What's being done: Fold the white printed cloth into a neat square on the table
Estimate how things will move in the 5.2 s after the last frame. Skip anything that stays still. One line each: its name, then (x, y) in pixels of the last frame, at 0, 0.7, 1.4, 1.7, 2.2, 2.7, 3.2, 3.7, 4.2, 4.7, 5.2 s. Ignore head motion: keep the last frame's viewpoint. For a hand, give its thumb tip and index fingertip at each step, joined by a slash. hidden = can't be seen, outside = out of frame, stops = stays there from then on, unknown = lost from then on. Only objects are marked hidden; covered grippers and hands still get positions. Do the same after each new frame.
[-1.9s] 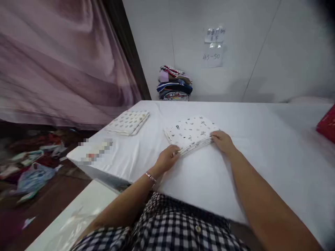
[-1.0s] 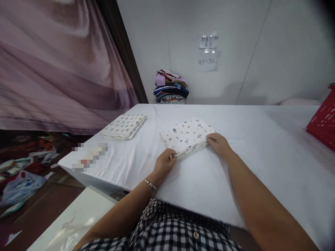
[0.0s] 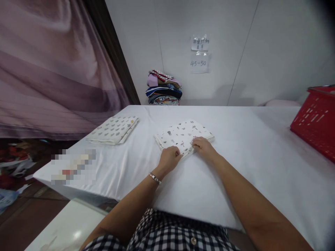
left hand: (181, 156)/(179, 157) (184, 155)/(185, 153) (182, 154)/(185, 155) (184, 153)/(185, 154) (207, 137)/(206, 136) (212, 135)/(210, 135) (212, 135)/(210, 135) (211, 135)/(210, 135) (209, 135)/(209, 137) (206, 138)/(207, 139) (179, 148)/(183, 146)
right hand: (194, 146)/(191, 148) (194, 148)/(192, 149) (213, 137)/(210, 136) (217, 135)/(214, 133) (215, 136)/(211, 133) (213, 136)/(209, 135) (215, 136)/(212, 136) (214, 138)/(211, 136) (215, 137)/(211, 136) (215, 138)/(211, 137) (216, 138)/(214, 135)

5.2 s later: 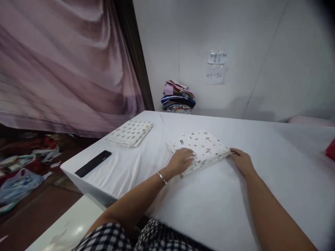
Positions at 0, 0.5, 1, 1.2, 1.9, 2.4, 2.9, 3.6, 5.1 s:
left hand: (192, 159)/(196, 157) (173, 141)/(170, 138) (180, 154)/(176, 149) (182, 158)/(183, 153) (186, 161)/(188, 162) (186, 164)/(188, 163) (185, 161)/(188, 159) (184, 164)/(187, 157) (200, 162)/(200, 150)
right hand: (232, 153)/(229, 149) (222, 150)/(224, 148) (224, 139)/(225, 132) (211, 152)/(207, 151) (208, 173)/(204, 172) (209, 175)/(205, 173) (211, 175)/(208, 171) (208, 180)/(205, 173) (198, 156)/(199, 146)

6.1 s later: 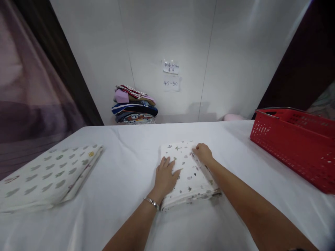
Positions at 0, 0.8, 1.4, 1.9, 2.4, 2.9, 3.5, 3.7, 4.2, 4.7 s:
left hand: (179, 170)/(175, 162) (175, 165)/(172, 159) (172, 164)/(169, 158) stops
right hand: (194, 149)/(196, 150) (197, 148)/(198, 149) (196, 144)/(197, 147) (194, 143)/(194, 145) (192, 142)/(194, 143) (195, 141)/(194, 143) (200, 147)/(199, 148) (203, 158)/(204, 159) (202, 163)/(205, 165) (202, 160)/(205, 162)

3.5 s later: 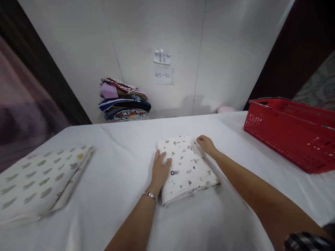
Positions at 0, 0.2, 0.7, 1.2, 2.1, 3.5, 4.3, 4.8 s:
right hand: (197, 140)/(196, 141) (201, 152)/(201, 152) (200, 156)/(203, 158) (199, 153)/(202, 155) (193, 142)/(195, 144) (190, 137)/(190, 138) (188, 137)/(187, 134) (177, 146)/(179, 138)

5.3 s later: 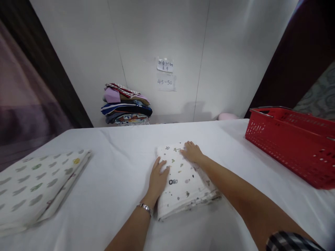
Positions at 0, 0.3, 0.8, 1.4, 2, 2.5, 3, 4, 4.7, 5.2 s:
folded white cloth with small prints: (183, 176) (183, 176) (183, 176) (180, 176) (164, 187) (163, 183) (160, 191) stops
right hand: (181, 151)/(185, 145) (183, 154)/(186, 147) (193, 183)/(192, 169) (188, 188)/(187, 181) (204, 167)/(200, 160) (199, 168)/(191, 160) (203, 190)/(199, 188) (201, 191)/(200, 195) (202, 193)/(202, 198) (202, 194)/(202, 198)

